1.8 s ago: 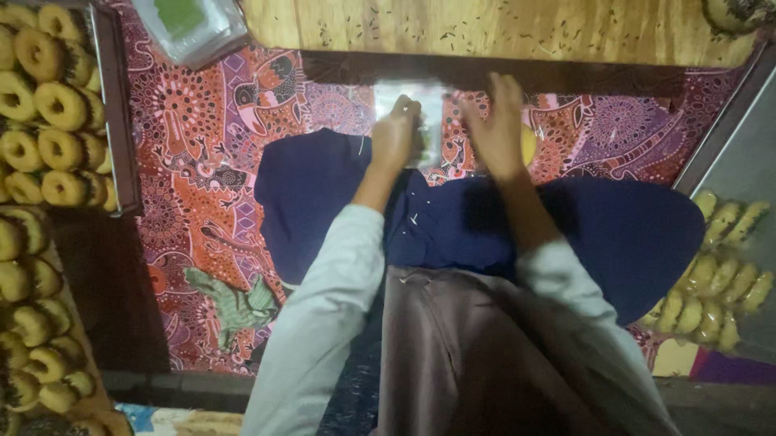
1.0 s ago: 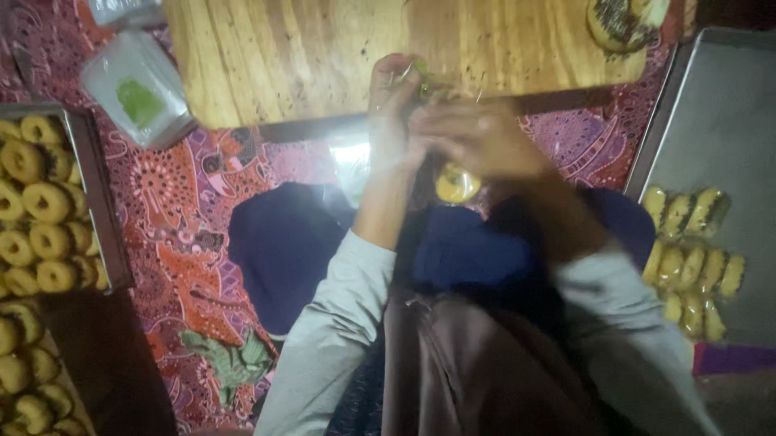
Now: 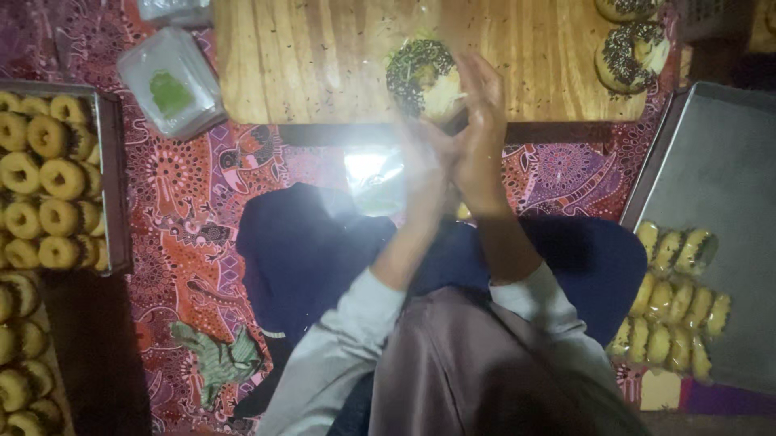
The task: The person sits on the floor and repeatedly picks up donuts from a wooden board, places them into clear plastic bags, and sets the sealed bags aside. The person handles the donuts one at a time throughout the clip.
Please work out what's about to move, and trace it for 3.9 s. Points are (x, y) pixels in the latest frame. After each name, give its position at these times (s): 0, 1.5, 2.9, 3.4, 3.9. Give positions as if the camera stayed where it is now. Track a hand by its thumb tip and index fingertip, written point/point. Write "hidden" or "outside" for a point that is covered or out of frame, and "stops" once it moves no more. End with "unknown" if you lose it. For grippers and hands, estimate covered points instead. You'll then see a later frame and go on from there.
bagged yellow donut: (463, 211) (463, 211) (483, 174) (737, 206) (713, 218)
donut with sprinkles and white topping: (426, 80) (313, 291) (491, 187) (719, 203) (692, 210)
clear plastic bag with green logo: (424, 80) (284, 305) (498, 188) (720, 203) (692, 210)
clear plastic bag with green logo: hidden (389, 178) (389, 178) (391, 175) (411, 185)
left hand: (434, 133)/(413, 107) (284, 266)/(288, 247) (464, 174)/(470, 168) (383, 164)/(380, 148) (412, 188)/(417, 174)
right hand: (409, 129)/(456, 56) (347, 255)/(334, 247) (495, 177)/(499, 158) (666, 209)/(691, 200) (442, 172)/(462, 140)

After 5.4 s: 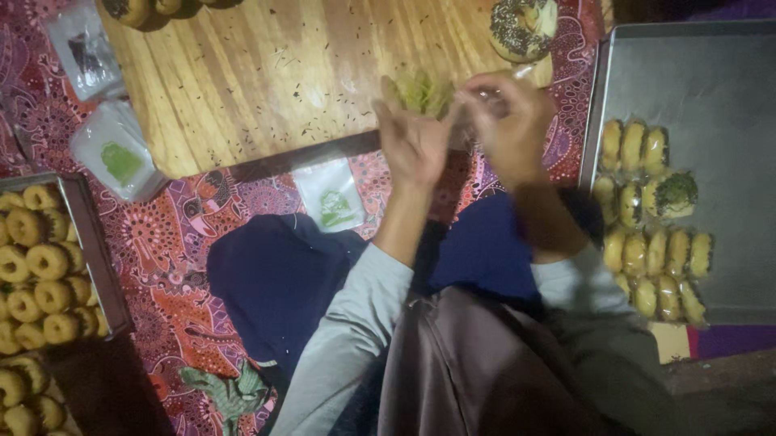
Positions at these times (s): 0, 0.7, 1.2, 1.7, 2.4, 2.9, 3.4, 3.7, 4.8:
donut with sprinkles and white topping: (524, 27) (524, 27) (524, 27) (524, 27) (513, 41) (408, 129) (294, 253) (283, 342) (278, 321)
clear plastic bag with green logo: (424, 99) (431, 101) (464, 61) (454, 65) (403, 79) (415, 126) (314, 233) (302, 314) (291, 300)
left hand: (374, 103)/(387, 69) (423, 101)/(400, 63) (445, 122)/(449, 86) (467, 106)/(434, 63) (359, 69)/(399, 51) (380, 137)/(413, 107) (362, 285)/(338, 263) (274, 301)/(285, 292) (261, 323)/(256, 308)
right hand: (456, 101)/(461, 90) (445, 129)/(465, 114) (453, 126)/(465, 74) (453, 107)/(441, 84) (503, 86)/(542, 18) (408, 161)/(445, 109) (344, 254)/(333, 213) (292, 314)/(293, 307) (322, 296)/(313, 266)

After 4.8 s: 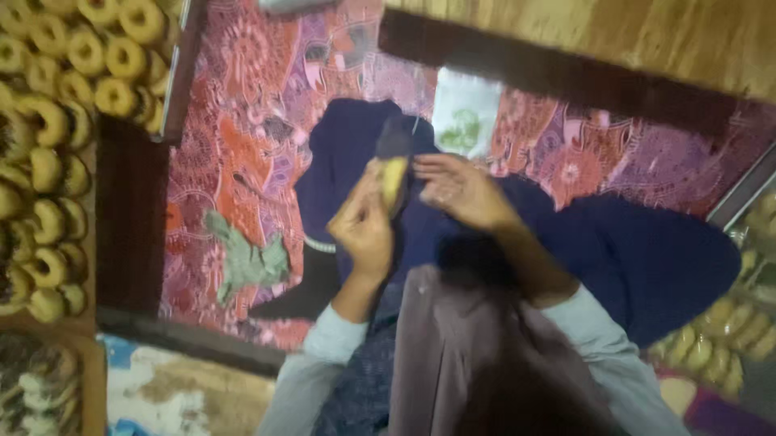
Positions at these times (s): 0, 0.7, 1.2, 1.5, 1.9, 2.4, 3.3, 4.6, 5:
donut with sprinkles and white topping: (393, 182) (387, 144) (388, 158) (400, 153) (528, 132) (531, 142) (537, 160) stops
donut with sprinkles and white topping: hidden hidden hidden hidden hidden hidden outside (421, 133) (386, 198)
clear plastic bag with green logo: (393, 172) (385, 145) (388, 159) (400, 151) (528, 133) (531, 142) (537, 160) stops
clear plastic bag with green logo: (466, 115) (466, 115) (466, 115) (466, 115) (470, 104) (491, 84) (585, 16) (425, 133) (384, 195)
left hand: (373, 174)/(373, 157) (359, 164)/(356, 174) (346, 151)/(349, 160) (376, 161)/(375, 173) (463, 98)/(471, 66) (475, 65)/(470, 27) outside (428, 165)/(435, 151) (369, 179)/(371, 167)
right hand: (424, 184)/(425, 150) (403, 154)/(400, 117) (409, 133)/(400, 135) (426, 143)/(434, 145) (549, 107)/(548, 113) (514, 72)/(518, 58) outside (443, 158)/(437, 125) (384, 188)/(375, 175)

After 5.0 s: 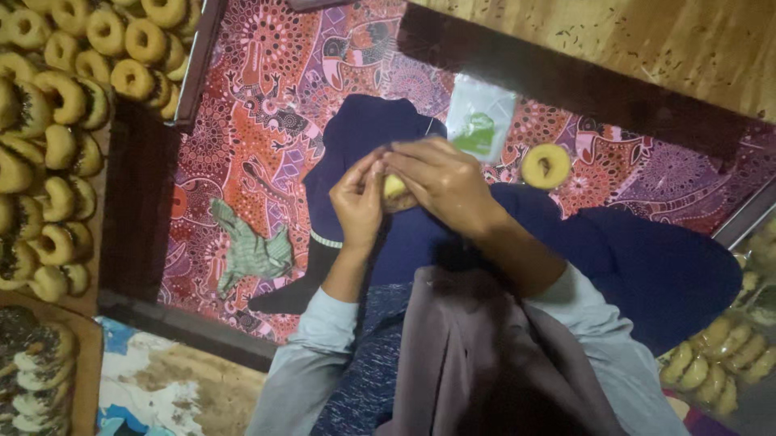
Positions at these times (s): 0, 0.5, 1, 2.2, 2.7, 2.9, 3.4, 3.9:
donut with sprinkles and white topping: (396, 189) (421, 163) (403, 153) (563, 165) stops
clear plastic bag with green logo: (396, 185) (418, 153) (404, 151) (563, 165) stops
clear plastic bag with green logo: (480, 119) (480, 119) (480, 119) (497, 93) (485, 58) (438, 39) outside outside
left hand: (380, 168)/(383, 157) (398, 175)/(391, 153) (360, 162)/(370, 171) (498, 94)/(490, 55) (476, 82)/(439, 41) (417, 3)/outside outside outside
right hand: (400, 177)/(393, 163) (430, 181)/(427, 150) (443, 144)/(436, 151) (506, 84)/(505, 78) (482, 92)/(497, 35) (444, 78)/(440, 65) outside outside

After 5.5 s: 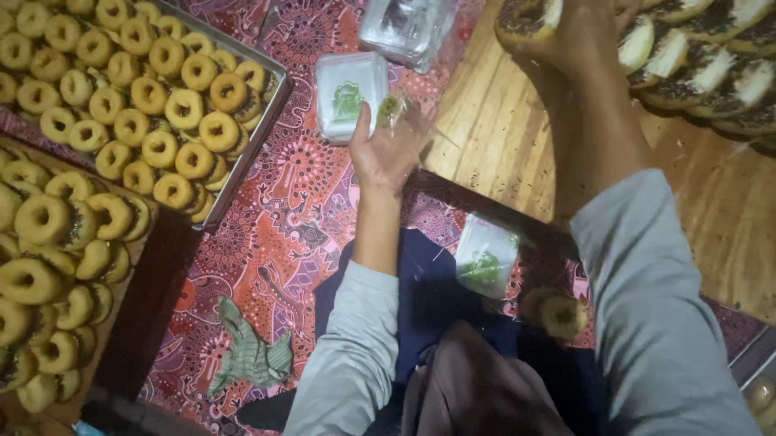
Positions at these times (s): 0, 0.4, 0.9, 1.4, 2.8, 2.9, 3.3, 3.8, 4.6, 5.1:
donut with sprinkles and white topping: hidden hidden hidden hidden (536, 289) (536, 289) (536, 289) (536, 289) (595, 282) (690, 329)
donut with sprinkles and white topping: (561, 316) (561, 316) (561, 316) (561, 316) (561, 316) (561, 316) (561, 316) (561, 316) (602, 292) (689, 331)
donut with sprinkles and white topping: (531, 24) (453, 174) (457, 186) (461, 201) (406, 339) (403, 341) (394, 331) (599, 307) (602, 300) (684, 327)
clear plastic bag with green logo: hidden hidden hidden hidden (536, 289) (536, 289) (536, 289) (536, 289) (596, 283) (693, 330)
clear plastic bag with green logo: (561, 316) (561, 316) (561, 316) (561, 316) (561, 316) (561, 316) (561, 316) (561, 316) (604, 293) (694, 333)
clear plastic bag with green logo: (400, 124) (405, 134) (455, 186) (465, 210) (404, 332) (403, 333) (398, 330) (600, 308) (606, 302) (691, 330)
left hand: (362, 105)/(387, 103) (363, 124)/(388, 106) (436, 198)/(449, 169) (478, 268)/(482, 255) (364, 320)/(365, 297) (360, 307)/(380, 296) (359, 328)/(361, 340) (557, 322)/(566, 308) (556, 283)/(559, 279) (473, 230)/(476, 213)
right hand: (514, 49)/outside (449, 214)/(478, 151) (452, 223)/(492, 175) (466, 238)/(491, 194) (416, 332)/(408, 305) (420, 319)/(405, 305) (417, 316)/(419, 317) (620, 302)/(607, 290) (620, 309)/(613, 288) (753, 358)/outside

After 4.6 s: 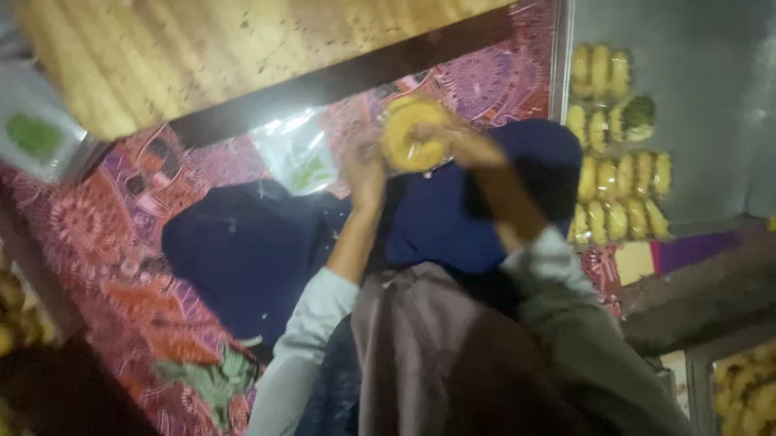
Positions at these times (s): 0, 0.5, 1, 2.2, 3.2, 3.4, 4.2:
donut with sprinkles and white topping: (406, 125) (490, 102) (602, 72) stops
donut with sprinkles and white topping: (411, 130) (491, 104) (587, 74) stops
donut with sprinkles and white topping: (416, 137) (485, 105) (569, 66) stops
donut with sprinkles and white topping: outside outside outside outside outside outside (122, 159)
clear plastic bag with green logo: (406, 125) (493, 101) (610, 69) (610, 69) hidden hidden hidden
clear plastic bag with green logo: (411, 130) (492, 103) (592, 71) (592, 71) hidden hidden hidden
clear plastic bag with green logo: (416, 137) (486, 104) (573, 64) (573, 64) hidden hidden hidden
clear plastic bag with green logo: (295, 151) (310, 173) (300, 167) (263, 195) (96, 126) (106, 131) (156, 142)
left hand: (377, 153)/(377, 148) (274, 167)/(262, 151) (308, 181)/(310, 172) (230, 200)/(223, 197) (31, 138)/(36, 128) (22, 145)/(36, 122) (127, 171)/(121, 137)
right hand: (427, 134)/(419, 118) (573, 79)/(613, 53) (354, 154)/(350, 144) (254, 196)/(243, 176) (107, 2)/outside outside (165, 186)/(123, 120)

